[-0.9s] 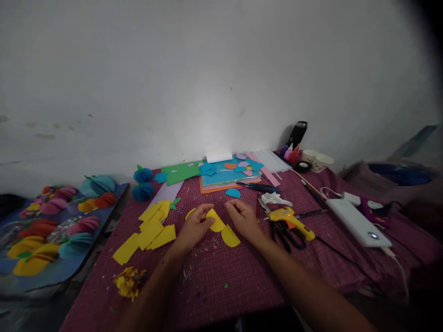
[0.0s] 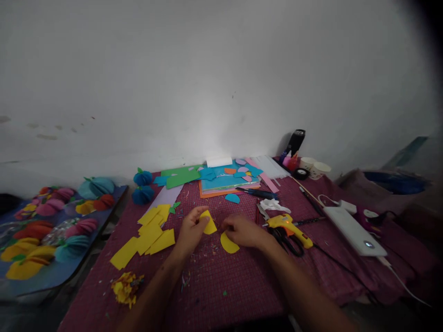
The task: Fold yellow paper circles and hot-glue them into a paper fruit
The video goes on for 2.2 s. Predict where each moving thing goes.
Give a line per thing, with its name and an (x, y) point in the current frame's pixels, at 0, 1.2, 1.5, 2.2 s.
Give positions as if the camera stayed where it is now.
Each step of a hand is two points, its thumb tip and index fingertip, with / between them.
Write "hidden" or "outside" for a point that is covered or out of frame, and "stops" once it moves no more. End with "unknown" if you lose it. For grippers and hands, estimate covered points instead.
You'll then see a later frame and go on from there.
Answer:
folded yellow paper circle: (208, 223) (210, 225) (213, 226) (230, 243)
folded yellow paper circle: (229, 243) (222, 233) (226, 225) (228, 213)
left hand: (210, 218)/(209, 210) (213, 219)/(211, 211) (215, 223)/(214, 211) (225, 238)/(234, 229)
right hand: (229, 233)/(222, 232) (231, 225)/(229, 227) (231, 216)/(228, 217) (236, 209)/(229, 202)

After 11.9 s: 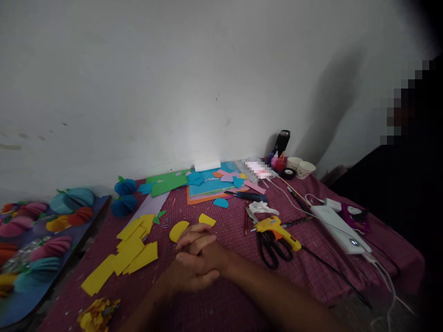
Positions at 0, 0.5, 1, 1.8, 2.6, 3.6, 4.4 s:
left hand: (217, 269)/(218, 239) (212, 279)/(218, 248) (214, 272)/(225, 249) (210, 272)/(217, 244) stops

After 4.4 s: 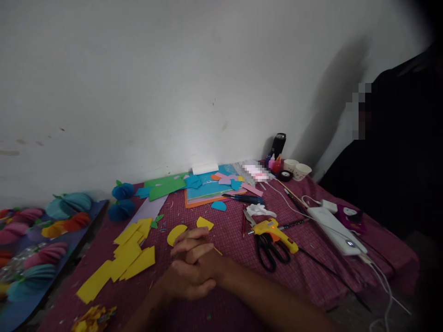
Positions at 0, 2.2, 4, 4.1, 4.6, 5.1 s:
left hand: (210, 277)/(213, 247) (212, 276)/(213, 246) (210, 277)/(212, 247) (210, 276)/(213, 246) (211, 274)/(214, 245) (215, 273)/(209, 236)
right hand: (196, 249)/(207, 231) (209, 231)/(216, 224) (204, 266)/(206, 237) (201, 260)/(205, 230) (201, 256)/(201, 228) (179, 237)/(184, 224)

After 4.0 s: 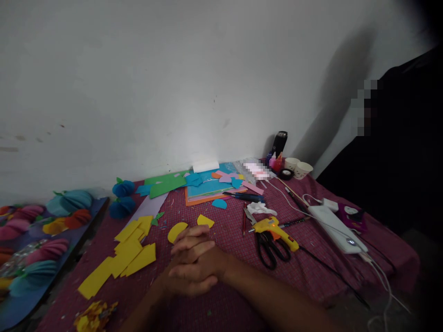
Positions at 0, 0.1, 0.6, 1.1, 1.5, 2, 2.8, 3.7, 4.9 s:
folded yellow paper circle: (216, 248) (216, 248) (216, 248) (216, 248) (216, 248) (214, 251) (205, 235) (196, 228) (195, 220)
left hand: (210, 274)/(213, 244) (211, 273)/(214, 244) (212, 271)/(215, 243) (215, 270)/(210, 233) (180, 223)/(177, 213) (194, 242)/(199, 243) (199, 235)/(198, 239) (192, 226)/(190, 233) (188, 225)/(188, 230)
right hand: (205, 263)/(207, 235) (202, 257)/(206, 228) (202, 254)/(202, 225) (180, 234)/(185, 221) (207, 216)/(204, 217) (214, 244)/(210, 242) (200, 225)/(203, 223) (199, 227)/(198, 224) (198, 220)/(198, 227)

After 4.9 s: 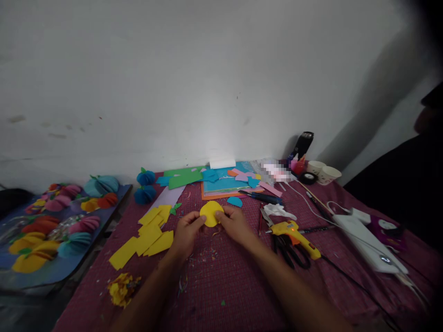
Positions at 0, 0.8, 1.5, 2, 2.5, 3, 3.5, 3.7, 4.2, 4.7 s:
left hand: (206, 217)/(205, 222) (206, 216)/(206, 219) (209, 219)/(205, 225) (211, 223)/(207, 230) (210, 222)/(206, 227) (206, 217)/(202, 219) (209, 222)/(208, 218) (215, 230)/(208, 215) (208, 221)/(207, 213) (204, 216)/(205, 215)
right hand: (215, 213)/(215, 220) (215, 212)/(215, 215) (220, 214)/(218, 207) (213, 216)/(217, 221) (213, 214)/(217, 220) (215, 212)/(218, 221) (213, 215)/(221, 221) (213, 216)/(222, 222) (212, 217)/(222, 223) (212, 219)/(219, 225)

